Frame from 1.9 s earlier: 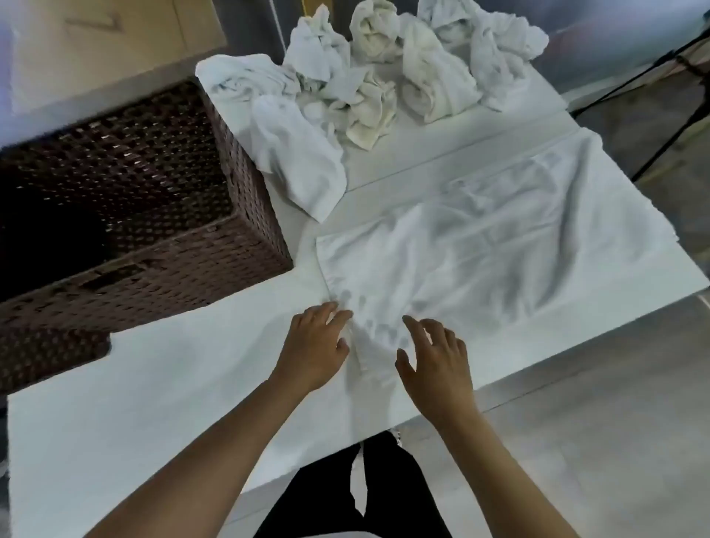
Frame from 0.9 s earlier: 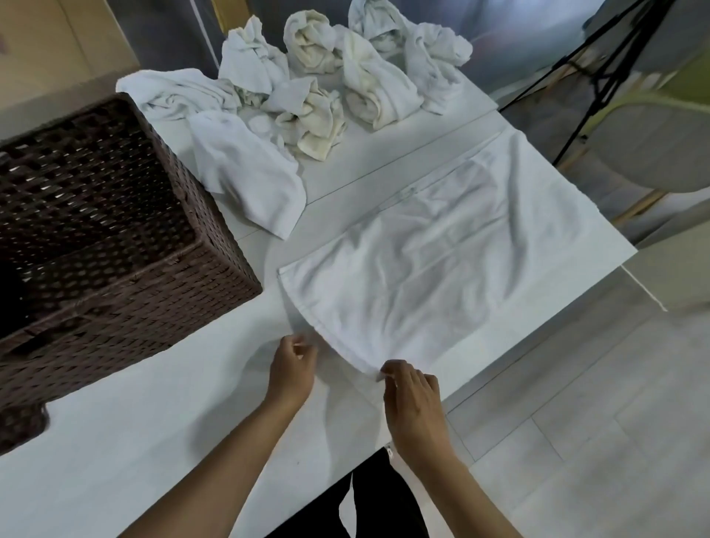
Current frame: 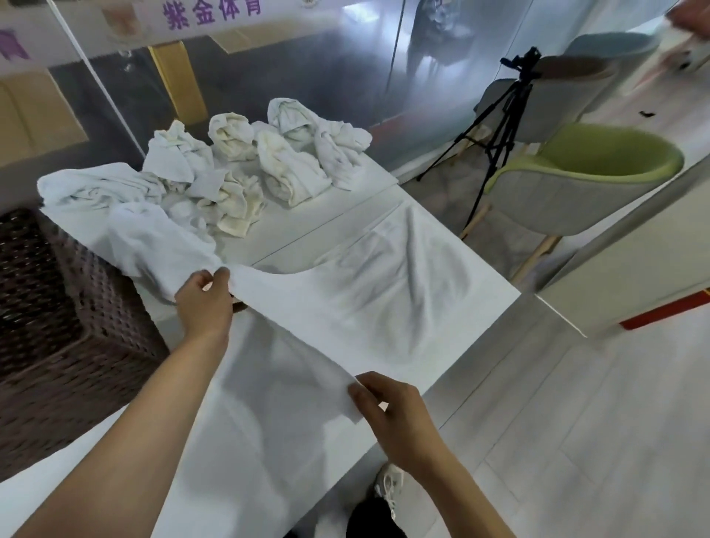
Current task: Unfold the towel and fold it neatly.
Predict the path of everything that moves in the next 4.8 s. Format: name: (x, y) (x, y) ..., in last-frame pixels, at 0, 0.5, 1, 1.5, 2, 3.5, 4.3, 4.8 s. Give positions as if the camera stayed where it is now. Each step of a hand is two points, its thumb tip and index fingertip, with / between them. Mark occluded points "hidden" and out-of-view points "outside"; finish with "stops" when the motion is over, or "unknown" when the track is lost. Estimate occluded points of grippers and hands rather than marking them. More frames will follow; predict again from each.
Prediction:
white towel: (361, 300) (419, 284) (435, 257) (414, 268) (417, 272) (435, 262) (430, 267) (429, 248)
left hand: (223, 269)/(225, 283) (353, 199)/(352, 212) (416, 173)/(413, 182) (414, 234)/(409, 233) (407, 339)/(393, 346) (403, 297)/(408, 289) (416, 313)/(420, 307) (380, 284)/(383, 278)
right hand: (354, 385)/(354, 404) (478, 299)/(477, 308) (504, 258)/(502, 261) (492, 264)/(490, 268) (476, 266)/(480, 268) (501, 257)/(501, 260) (496, 283)/(483, 273) (475, 216)/(474, 215)

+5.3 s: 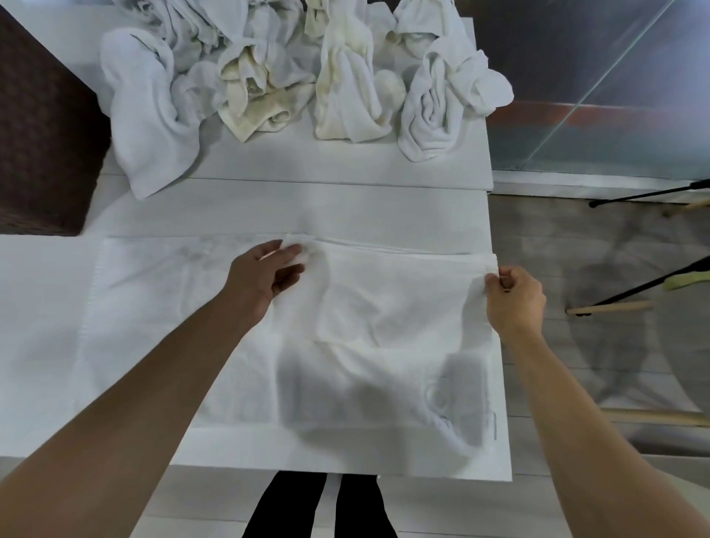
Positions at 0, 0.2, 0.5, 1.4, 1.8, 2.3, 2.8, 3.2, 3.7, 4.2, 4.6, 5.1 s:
white towel: (388, 297) (381, 299) (378, 299) (433, 295) (439, 308) (439, 308) (434, 294) (296, 333) outside outside outside outside
left hand: (292, 256)/(286, 245) (280, 290)/(266, 266) (285, 321)/(274, 312) (450, 349)/(438, 324) (417, 354)/(423, 331) (415, 337)/(397, 327) (411, 318)/(409, 307) (217, 373)/(208, 360) outside outside outside outside
right hand: (496, 276)/(493, 274) (473, 290)/(475, 275) (401, 328)/(397, 307) (461, 283)/(469, 299) (471, 304)/(466, 279) (469, 325)/(469, 295) (478, 303)/(491, 248) (332, 312)/(331, 288) outside outside outside outside

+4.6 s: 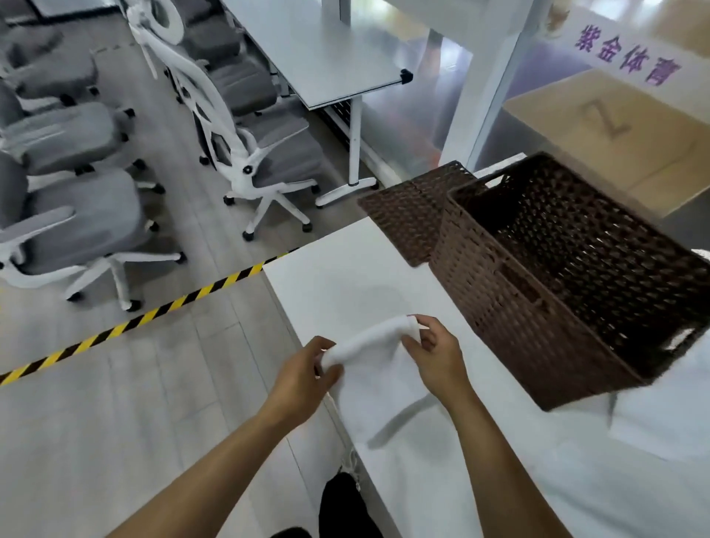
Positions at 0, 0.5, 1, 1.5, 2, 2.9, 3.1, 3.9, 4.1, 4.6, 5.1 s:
white towel: (375, 372) (369, 305) (367, 306) (357, 275) (367, 267) (367, 267) (367, 267) (367, 267) hidden hidden hidden
white towel: (621, 499) (621, 499) (621, 499) (621, 499) (621, 499) (621, 499) (621, 499) outside outside outside outside
left hand: (338, 367)/(338, 355) (338, 296)/(338, 287) (344, 314)/(352, 288) (339, 299)/(350, 275) (354, 259)/(366, 242) (481, 383)/(507, 381) (500, 449)/(525, 450) (556, 478)/(578, 453) (570, 478)/(570, 456) (616, 438)/(608, 431) outside
right hand: (403, 337)/(406, 321) (388, 267)/(387, 256) (378, 324)/(381, 307) (362, 287)/(372, 268) (386, 268)/(398, 249) (513, 440)/(550, 432) (520, 516)/(557, 515) outside outside outside outside

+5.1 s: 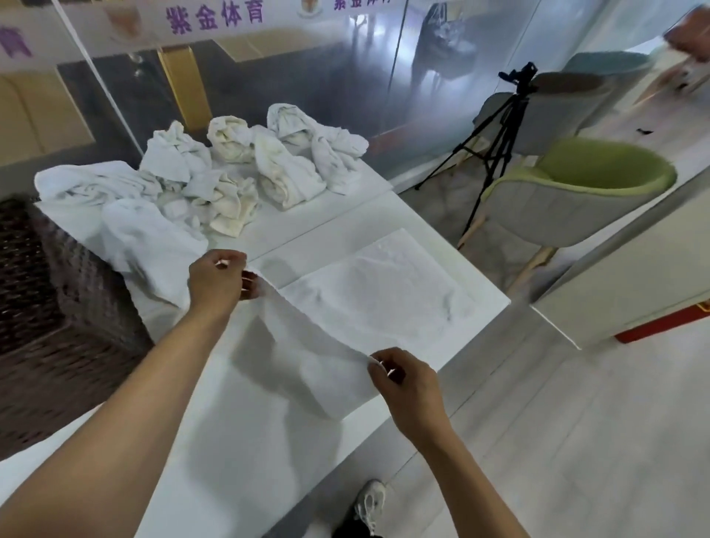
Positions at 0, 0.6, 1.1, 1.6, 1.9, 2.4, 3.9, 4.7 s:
white towel: (349, 316) (362, 324) (367, 344) (353, 348) (351, 333) (358, 331) (361, 326) (350, 329)
left hand: (240, 262)/(243, 260) (383, 207)/(383, 209) (411, 211)/(413, 212) (405, 280)/(399, 271) (391, 348)/(386, 335) (389, 378)/(375, 366) (348, 305)/(331, 307) (351, 315)/(349, 321)
right hand: (373, 364)/(370, 368) (488, 311)/(486, 311) (494, 293)/(492, 294) (480, 296)/(478, 294) (478, 300)/(475, 295) (481, 307)/(483, 309) (422, 246)/(418, 235) (399, 298)/(388, 277)

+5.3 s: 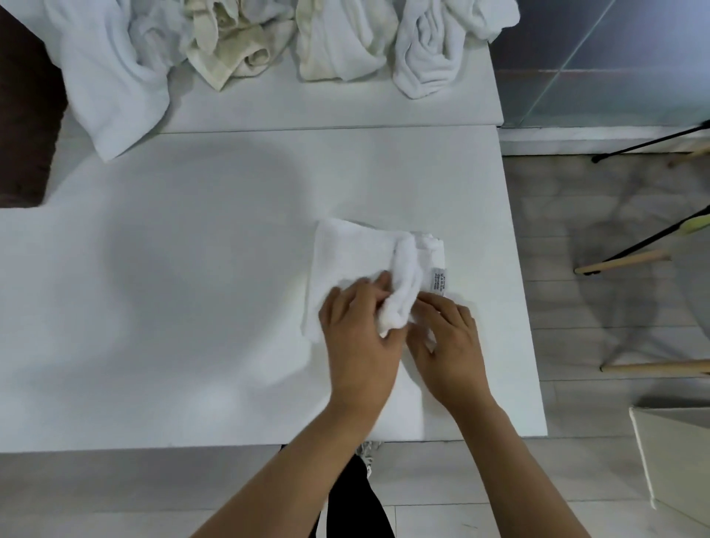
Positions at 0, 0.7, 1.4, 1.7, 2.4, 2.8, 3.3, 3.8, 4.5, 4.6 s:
white towel: (372, 277) (392, 286) (389, 299) (380, 354) (29, 398) outside outside outside outside outside
left hand: (402, 314)/(388, 296) (371, 335)/(379, 314) (344, 331)/(323, 292) (335, 392)/(324, 337) outside outside outside outside outside outside
right hand: (415, 326)/(407, 302) (450, 294)/(447, 269) (428, 315)/(456, 312) (421, 367)/(431, 354) (56, 403)/(68, 376) outside outside outside outside outside

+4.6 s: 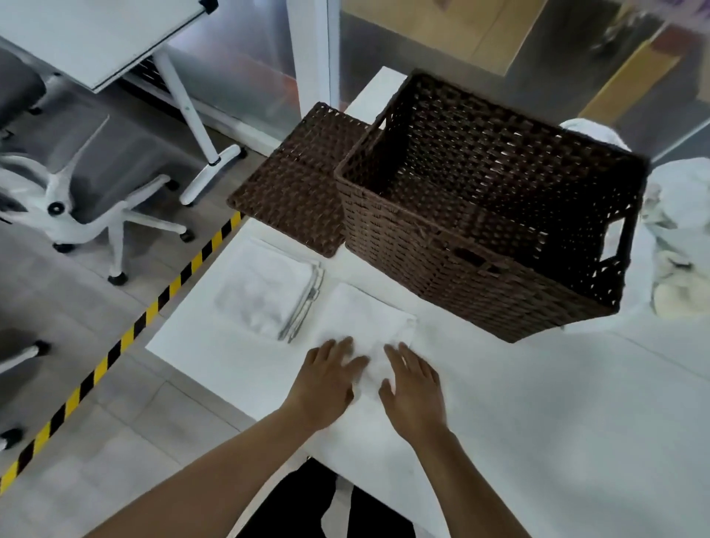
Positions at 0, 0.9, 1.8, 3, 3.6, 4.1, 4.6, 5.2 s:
white towel: (627, 277) (627, 277) (639, 260) (623, 411) (658, 484) outside outside outside
left hand: (341, 410)/(358, 372) (606, 405)/(637, 383) (655, 308)/(673, 256) (621, 486)/(628, 453) (570, 496)/(598, 502) outside outside outside
right hand: (385, 384)/(388, 348) (643, 412)/(681, 374) outside (666, 418)/(663, 404) outside outside outside outside

